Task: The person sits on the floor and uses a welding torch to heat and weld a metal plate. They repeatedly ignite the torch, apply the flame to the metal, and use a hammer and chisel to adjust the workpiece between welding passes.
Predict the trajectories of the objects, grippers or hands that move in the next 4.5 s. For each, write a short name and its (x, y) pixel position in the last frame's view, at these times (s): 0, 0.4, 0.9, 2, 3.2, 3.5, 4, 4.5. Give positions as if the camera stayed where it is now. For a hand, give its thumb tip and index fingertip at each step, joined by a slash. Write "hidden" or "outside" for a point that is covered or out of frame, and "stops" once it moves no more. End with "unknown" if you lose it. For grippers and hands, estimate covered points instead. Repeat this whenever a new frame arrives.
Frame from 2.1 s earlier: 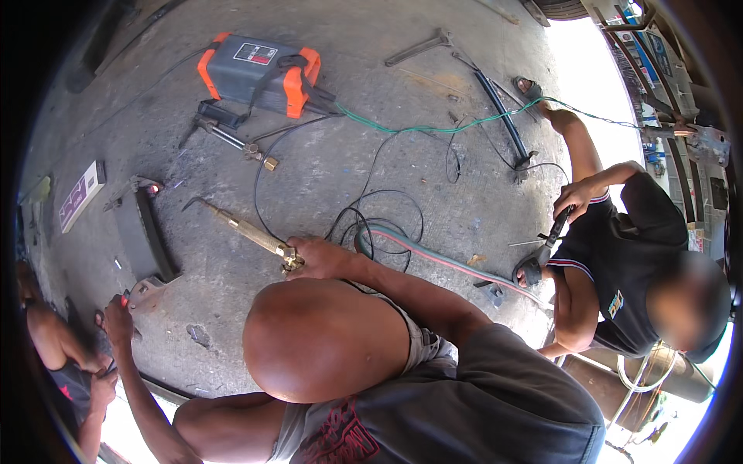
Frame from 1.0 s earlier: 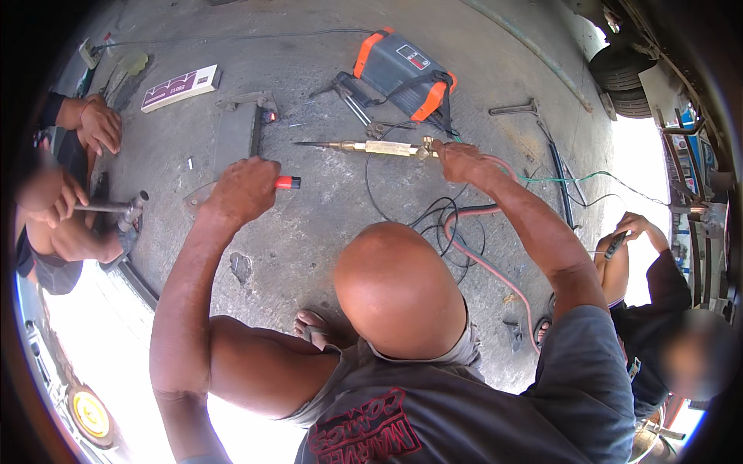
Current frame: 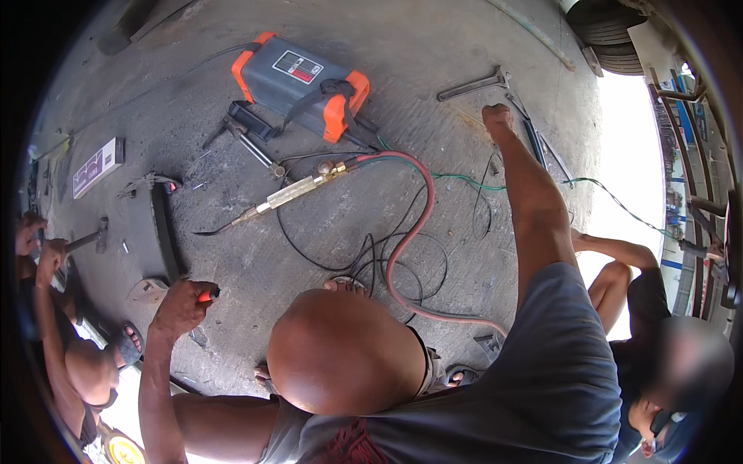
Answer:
red lighter: (207, 297) (217, 346) (242, 355) (271, 320) hidden hidden hidden hidden
long steel chisel bar: (555, 158) (555, 158) hidden (475, 66) hidden hidden hidden hidden
left hand: (204, 306)/(206, 303) (213, 351)/(214, 347) (238, 362)/(237, 356) (253, 337)/(250, 323) unknown
right hand: (481, 106)/(483, 108) (502, 106)/(507, 100) (510, 117)/(506, 106) (479, 27)/(470, 18) unknown

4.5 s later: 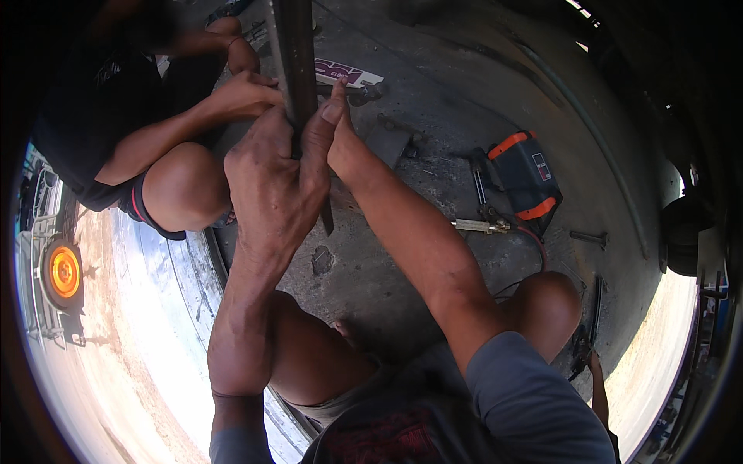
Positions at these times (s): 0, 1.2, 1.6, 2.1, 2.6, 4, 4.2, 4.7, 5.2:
long steel chisel bar: (302, 99) (453, 84) (452, 86) (489, 101) (484, 90) (568, 202) (568, 196) (568, 189) (569, 203)
ball-peen hammer: hidden (539, 180) (535, 184) (598, 169) (709, 159) (621, 247) (616, 251) (639, 293) (594, 275)
left hand: (340, 107)/(314, 117) (475, 90)/(451, 86) (468, 90)/(447, 89) (486, 115)/(467, 106) (481, 107)/(463, 100) (518, 212)/(529, 200) (520, 204)/(529, 192) (525, 196)/(534, 185) (516, 208)/(525, 196)
right hand: (343, 76)/(301, 89) (541, 185)/(531, 191) (535, 194)/(525, 199) (608, 193)/(596, 181) unknown

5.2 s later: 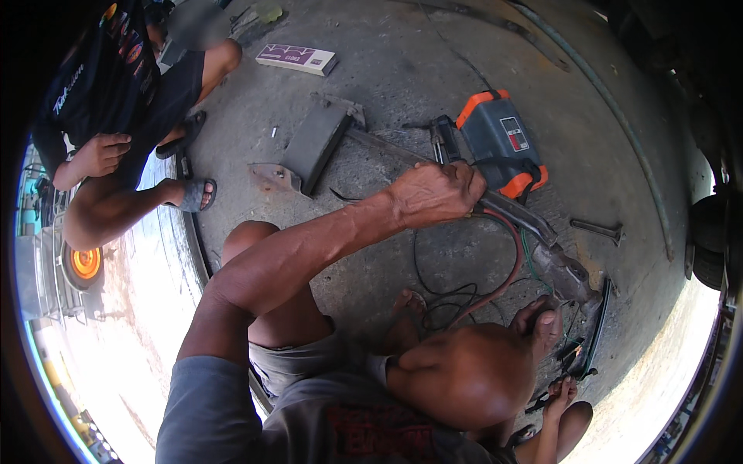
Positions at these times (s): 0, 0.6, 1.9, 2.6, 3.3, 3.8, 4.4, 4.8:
brass welding torch: (344, 197) (344, 197) (344, 197) (407, 212) (498, 53) (395, 70) (412, 96) (390, 94)
red lighter: hidden hidden hidden hidden (457, 114) (379, 108) (334, 146) (331, 126)
long steel chisel bar: (455, 186) (357, 70) (266, 252) (282, 250) stops
ball-peen hammer: (561, 290) (463, 247) (353, 264) stops
left hand: (453, 190)/(465, 174) (371, 93)/(350, 84) (290, 267)/(291, 259) (356, 275)/(338, 275) (513, 40)/(514, 63) (398, 34)/(426, 67) (347, 101)/(353, 94) (335, 113)/(323, 98)
right hand: (556, 313)/(538, 307) (458, 268)/(465, 269) (463, 223)/(453, 203) (461, 227)/(464, 220) (515, 212)/(537, 167) (390, 216)/(380, 181) (394, 198)/(405, 191) (384, 198)/(393, 192)

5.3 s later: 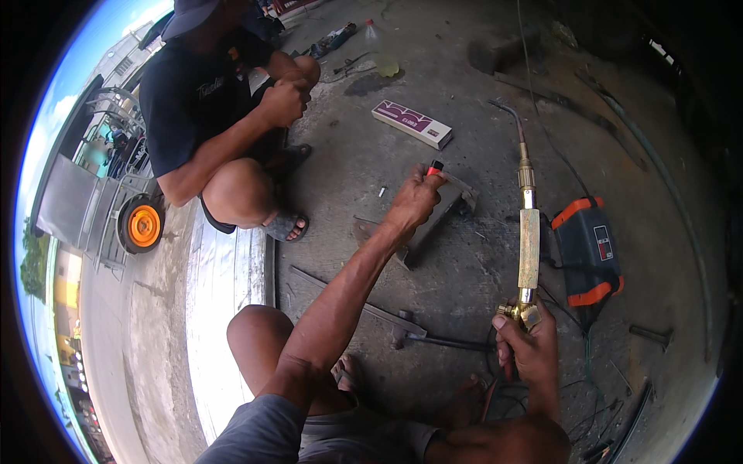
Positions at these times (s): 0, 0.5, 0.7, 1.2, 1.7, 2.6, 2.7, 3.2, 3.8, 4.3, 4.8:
brass welding torch: (529, 230) (514, 242) (516, 249) (521, 268) (494, 272) (509, 275) (510, 276) (500, 272) (507, 273) (553, 266) (522, 226)
red lighter: (434, 171) (427, 153) (420, 148) (411, 151) (414, 155) (429, 166) (432, 167) (422, 162) (437, 180) (521, 269) (522, 215)
left hand: (440, 178)/(433, 178) (423, 166)/(419, 162) (417, 162)/(414, 154) (408, 164)/(402, 157) (410, 169)/(405, 162) (443, 181)/(421, 180) (439, 181)/(423, 184) (428, 174)/(418, 170) (453, 181)/(438, 202) (550, 273)/(540, 297) (545, 224)/(539, 253)
right hand: (497, 318)/(506, 310) (492, 339)/(524, 289) (501, 337)/(506, 315) (504, 342)/(510, 334) (483, 324)/(493, 315) (494, 366)/(505, 351) (492, 365)/(504, 351) (485, 363)/(495, 350) (489, 357)/(498, 345) (521, 337)/(531, 332) (536, 311)/(545, 295)

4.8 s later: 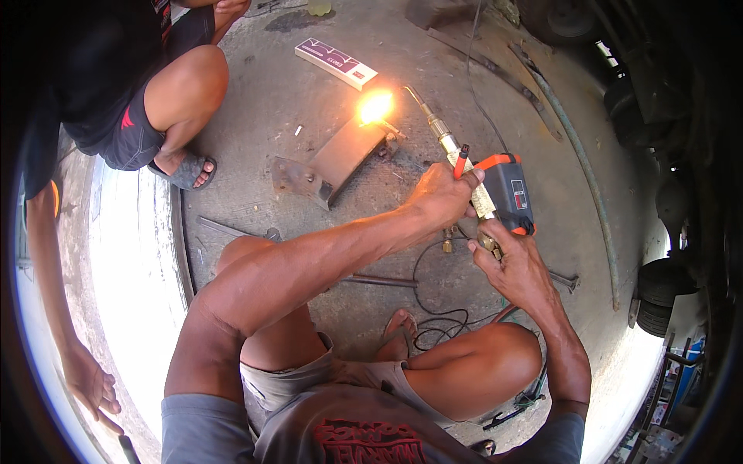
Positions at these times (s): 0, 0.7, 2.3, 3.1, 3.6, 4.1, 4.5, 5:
brass welding torch: (464, 172) (434, 178) (429, 176) (433, 183) stops
red lighter: (461, 162) (445, 162) (437, 160) stops
left hand: (485, 173)/(474, 197) (457, 174)/(446, 197) (446, 176)/(441, 193) stops
right hand: (477, 248)/(483, 234) (446, 238)/(452, 218) (440, 242)/(444, 212) (444, 242)/(443, 211) (443, 243)/(444, 216) (441, 244)/(442, 223) stops

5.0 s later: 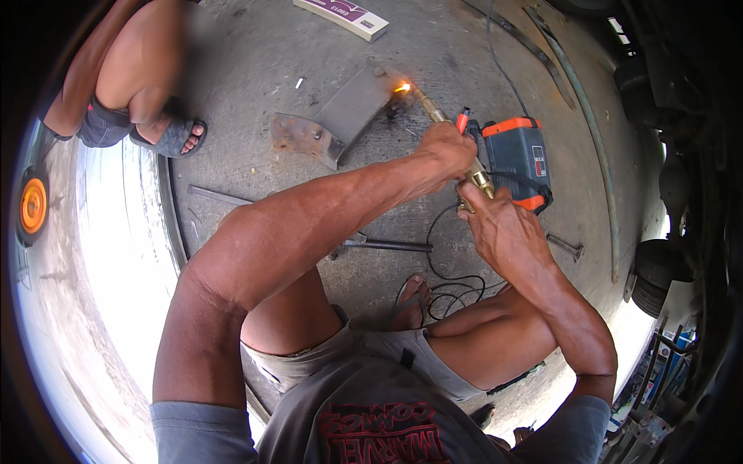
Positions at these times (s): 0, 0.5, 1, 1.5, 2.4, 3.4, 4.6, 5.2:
left hand: (473, 138)/(463, 157) (472, 140)/(463, 157) (472, 141)/(464, 158) (475, 142)/(468, 157) (474, 143)/(466, 158) (474, 141)/(466, 157) (466, 171)/(465, 159) (467, 160)/(464, 158)

